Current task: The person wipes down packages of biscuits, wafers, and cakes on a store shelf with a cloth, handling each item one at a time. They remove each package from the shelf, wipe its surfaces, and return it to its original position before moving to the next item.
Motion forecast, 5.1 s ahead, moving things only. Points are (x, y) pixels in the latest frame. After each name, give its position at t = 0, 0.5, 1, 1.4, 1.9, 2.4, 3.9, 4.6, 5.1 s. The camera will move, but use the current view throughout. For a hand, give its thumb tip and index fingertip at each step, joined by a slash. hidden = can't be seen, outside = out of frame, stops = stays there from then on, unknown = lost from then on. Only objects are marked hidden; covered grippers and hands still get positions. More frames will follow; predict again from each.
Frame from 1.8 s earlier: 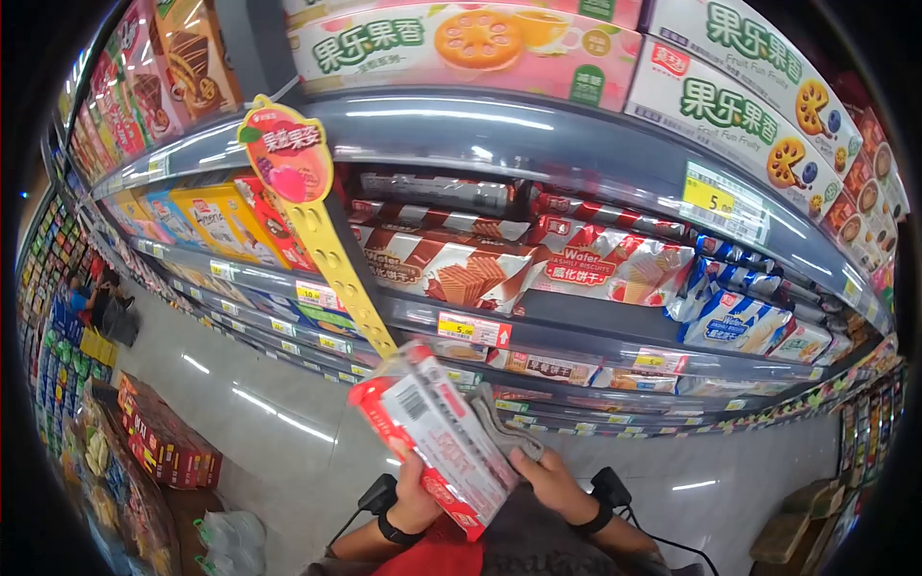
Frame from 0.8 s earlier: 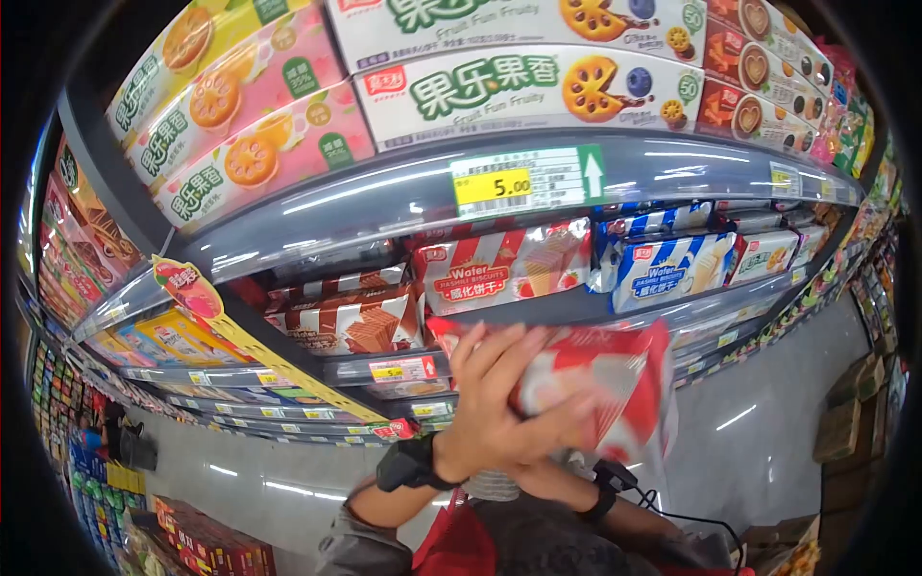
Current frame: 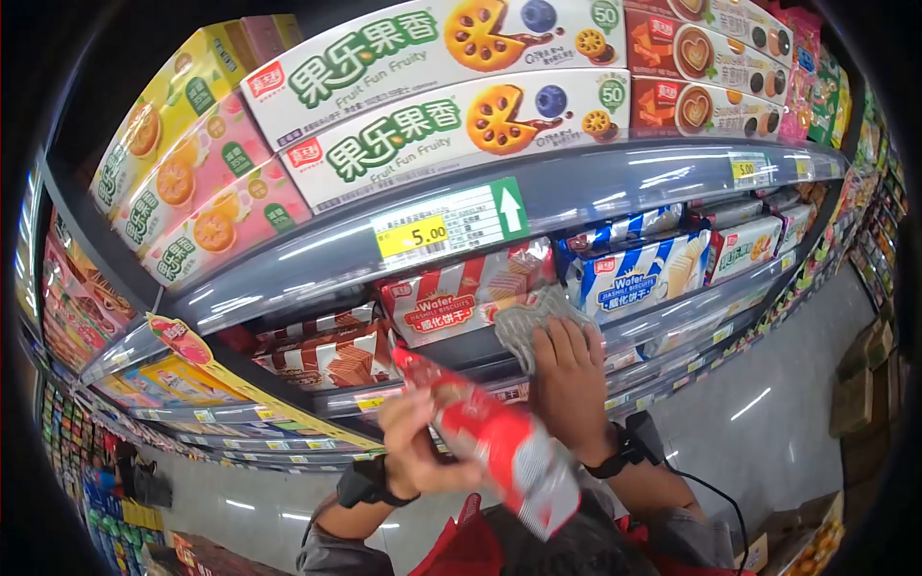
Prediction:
red and white strawberry wafer pack: (488, 438) (471, 510) (533, 346) (482, 316) stops
gray cleaning cloth: (536, 323) (437, 358) (575, 443) (578, 450) (507, 482) (497, 484) (540, 467) (563, 481) (569, 564)
brown and white chocolate wafer pack: (329, 361) (329, 361) (329, 361) (329, 361) (329, 361) (332, 366) (414, 487) (535, 519) (494, 528)
left hand: (488, 464)/(440, 422) (463, 527)/(426, 498) (553, 378)/(595, 357) (521, 356)/(539, 298) (499, 352)/(510, 313) (361, 363)/(336, 329) (371, 508)/(352, 464) (523, 529)/(524, 516) (457, 541)/(482, 515)
right hand: (547, 365)/(542, 334) (451, 397)/(433, 363) (591, 435)/(585, 427) (589, 450)/(586, 442) (520, 482)/(519, 469) (509, 487)/(502, 468) (553, 462)/(544, 456) (577, 512)/(560, 486) (597, 566)/(579, 557)

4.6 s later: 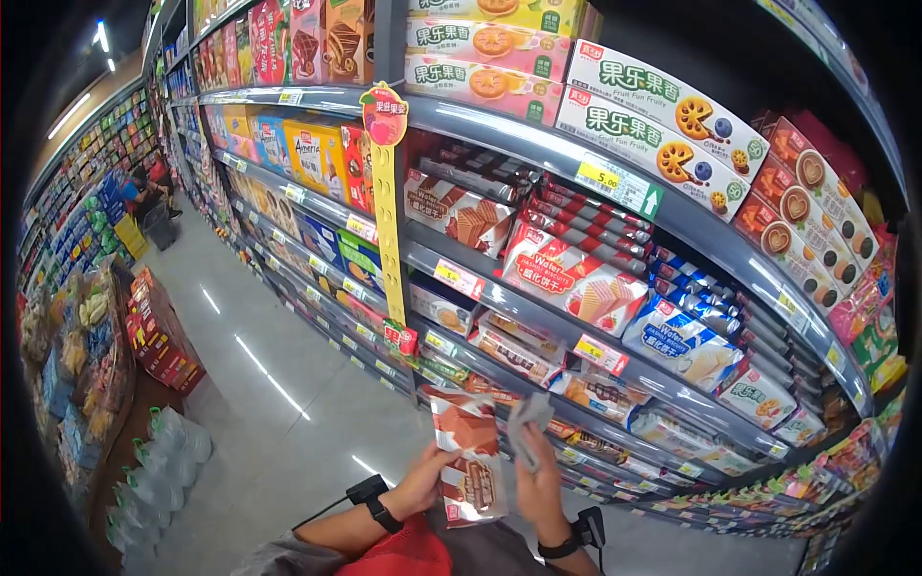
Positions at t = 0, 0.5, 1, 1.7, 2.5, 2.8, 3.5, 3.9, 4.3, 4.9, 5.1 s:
gray cleaning cloth: (527, 428) (464, 504) (500, 445) (485, 433) (456, 462) (491, 270) (427, 226) (462, 323) (464, 364) (477, 300) (462, 269)
brown and white chocolate wafer pack: (467, 456) (433, 438) (480, 498) (445, 468) (355, 426) (330, 410) (320, 345) (357, 320) (436, 280) (469, 226) (453, 221)
left hand: (456, 451)/(463, 446) (404, 418)/(438, 418) (470, 454)/(490, 456) (438, 443)/(470, 438) (335, 406)/(363, 407) (314, 397)/(335, 400) (314, 327)/(334, 329) (342, 312)/(366, 300) (418, 278)/(459, 259) (432, 244)/(464, 209) (413, 268)/(436, 243)
right hand: (514, 460)/(521, 431) (481, 525)/(475, 507) (488, 482)/(483, 453) (476, 469)/(478, 436) (493, 448)/(475, 445) (480, 306)/(492, 272) (426, 243)/(426, 230) (488, 313)/(493, 295) (445, 348)/(489, 314) (496, 270)/(510, 267) (477, 241)/(496, 236)

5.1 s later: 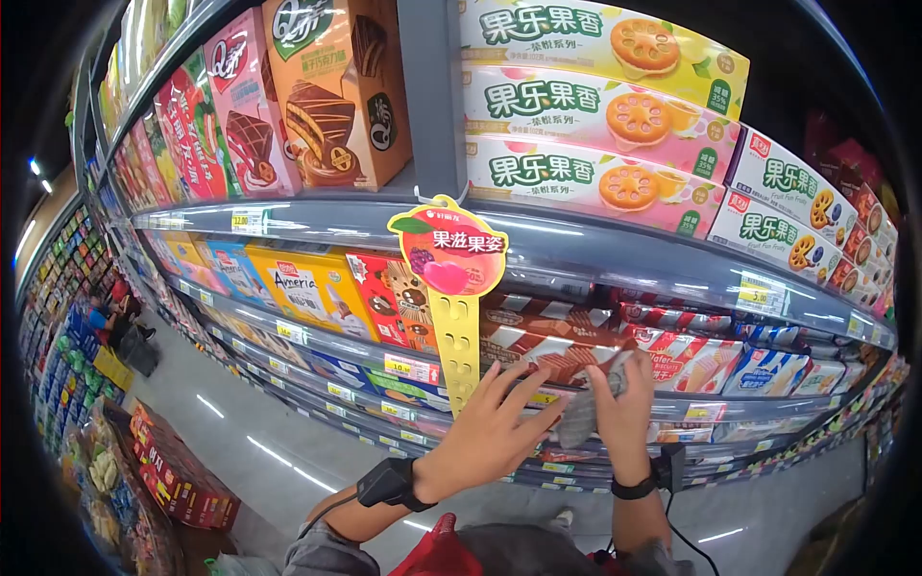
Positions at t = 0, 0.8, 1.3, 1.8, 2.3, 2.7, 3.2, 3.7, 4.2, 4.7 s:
gray cleaning cloth: (588, 408) (555, 457) (497, 499) (507, 530) (513, 549) (449, 531) (382, 499) (427, 526) (415, 516) (391, 507)
red Ameria cookie box: (393, 302) (393, 302) (393, 302) (393, 302) (393, 302) (393, 302) (393, 302) (392, 308) (370, 320) (328, 426)
left hand: (540, 433)/(567, 404) (474, 490)/(480, 480) (424, 556)/(426, 551) (475, 540)/(472, 535) (488, 549)/(494, 544) (426, 523)/(427, 520) (318, 350)/(311, 318) (380, 302)/(379, 246) (337, 356)/(336, 287) (280, 460)/(254, 413)
right hand: (594, 370)/(612, 357) (562, 420)/(576, 382) (507, 495)/(506, 480) (516, 520)/(523, 523) (527, 540)/(513, 536) (448, 525)/(447, 518) (382, 499)/(386, 495) (427, 529)/(429, 517) (411, 522)/(411, 510) (424, 509)/(425, 498)

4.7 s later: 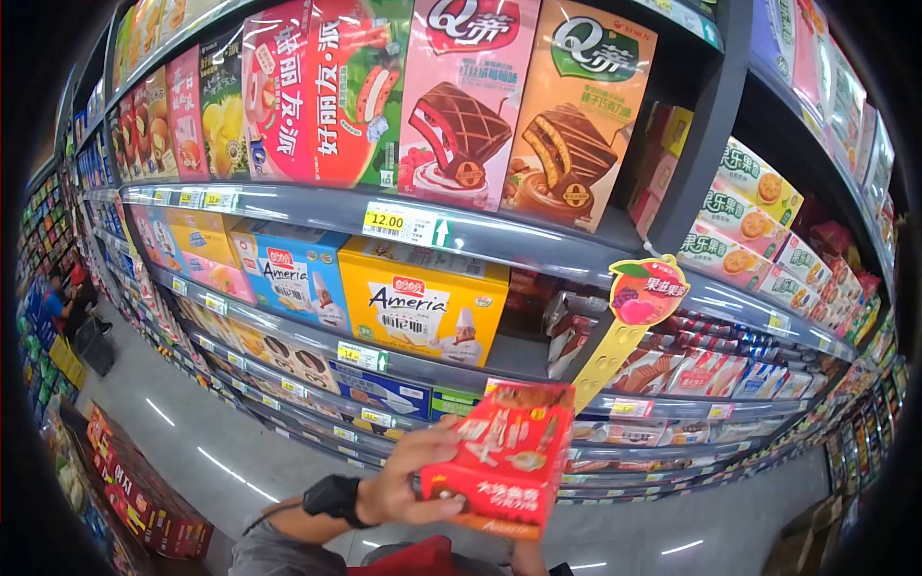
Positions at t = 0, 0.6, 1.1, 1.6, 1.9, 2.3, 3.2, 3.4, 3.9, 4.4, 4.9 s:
gray cleaning cloth: (475, 530) (451, 522) (371, 472) (337, 501) (382, 498) (409, 466) (436, 479) (428, 488) (433, 472) (512, 367) (519, 383)
red Ameria cookie box: (503, 456) (422, 482) (361, 500) (326, 472) (381, 496) (390, 507) (368, 475) (364, 483) (374, 490) (379, 500) (390, 508)
left hand: (461, 507)/(451, 463) (416, 522)/(380, 464) (371, 530)/(326, 484) (298, 477)/(334, 470) (347, 485)/(381, 483) (354, 493)/(393, 498) (372, 499)/(356, 475) (381, 509)/(360, 486) (358, 515)/(378, 500) (365, 521)/(385, 511) (375, 523)/(390, 528)
right hand: (503, 526)/(499, 516) (454, 513)/(451, 502) (384, 499)/(370, 466) (347, 536)/(323, 507) (379, 521)/(369, 487) (407, 485)/(404, 458) (431, 483)/(408, 477) (427, 492)/(415, 488) (452, 466)/(436, 460) (522, 388)/(513, 362) (512, 337)/(510, 336)

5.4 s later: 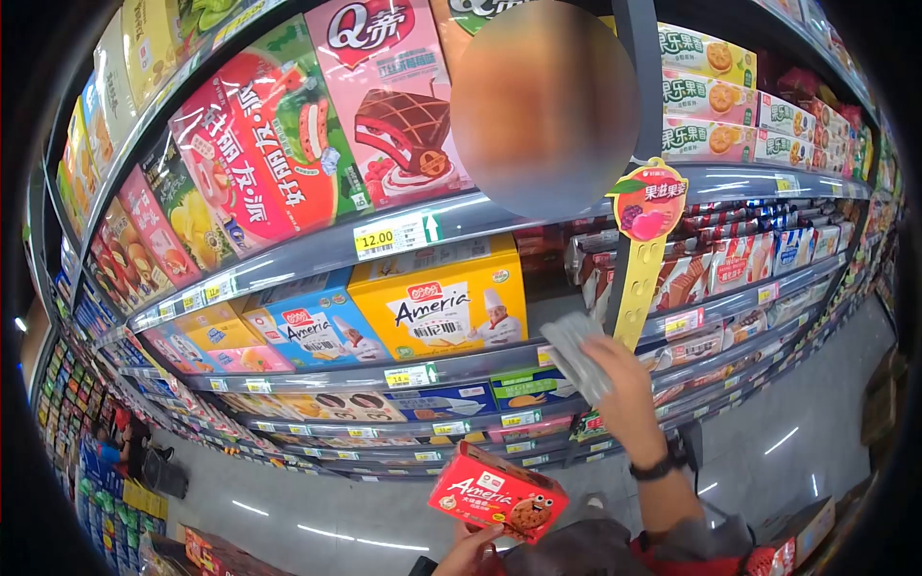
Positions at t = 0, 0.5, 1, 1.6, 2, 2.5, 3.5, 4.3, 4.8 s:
gray cleaning cloth: (579, 356) (617, 416) (599, 360) (586, 339) (586, 345) (598, 384) hidden hidden hidden
red Ameria cookie box: (497, 494) (578, 362) (563, 293) (561, 300) (561, 312) (559, 279) stops
left hand: (495, 517)/(491, 499) (566, 415)/(539, 349) (550, 329)/(533, 304) (542, 320)/(528, 309) (543, 333)/(532, 328) (536, 337)/(531, 332) (565, 284)/(566, 236) (517, 303)/(498, 247) (440, 350)/(425, 288)
right hand: (598, 375)/(589, 347) (639, 434)/(623, 386) (614, 373)/(607, 322) (590, 358)/(597, 301) (591, 373)/(581, 324) (605, 405)/(598, 361) (596, 439)/(581, 417) (593, 445)/(577, 425) (597, 448)/(582, 425)

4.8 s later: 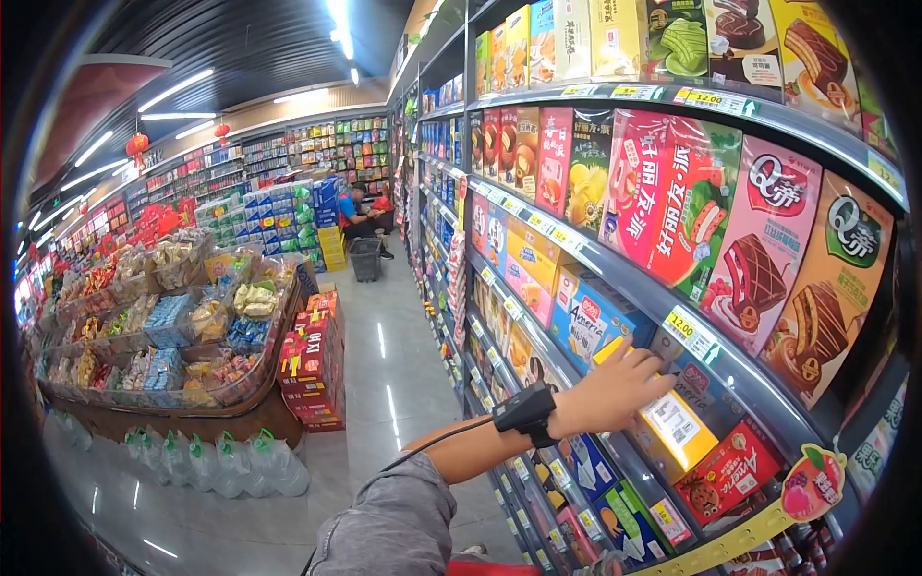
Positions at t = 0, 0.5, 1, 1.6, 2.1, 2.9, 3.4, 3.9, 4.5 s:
gray cleaning cloth: hidden hidden (628, 540) (491, 406) (472, 412) (463, 402) (531, 436) (494, 554) outside
yellow Ameria biscuit box: (655, 409) (613, 461) (543, 493) (466, 425) (485, 440) (464, 425) (463, 442) (462, 457) (462, 460)
left hand: (634, 422)/(672, 382) (575, 454)/(591, 424) (516, 483)/(511, 472) (436, 413)/(447, 405) (449, 419)/(452, 410) (439, 409)/(456, 421) (447, 415)/(459, 428) (450, 427)/(457, 437) (452, 430)/(458, 435)
right hand: outside/(608, 564) outside (592, 560)/(628, 549) (468, 409)/(499, 390) (445, 422)/(465, 402) (433, 408)/(445, 392) (526, 446)/(537, 447) (496, 567)/(502, 574) outside

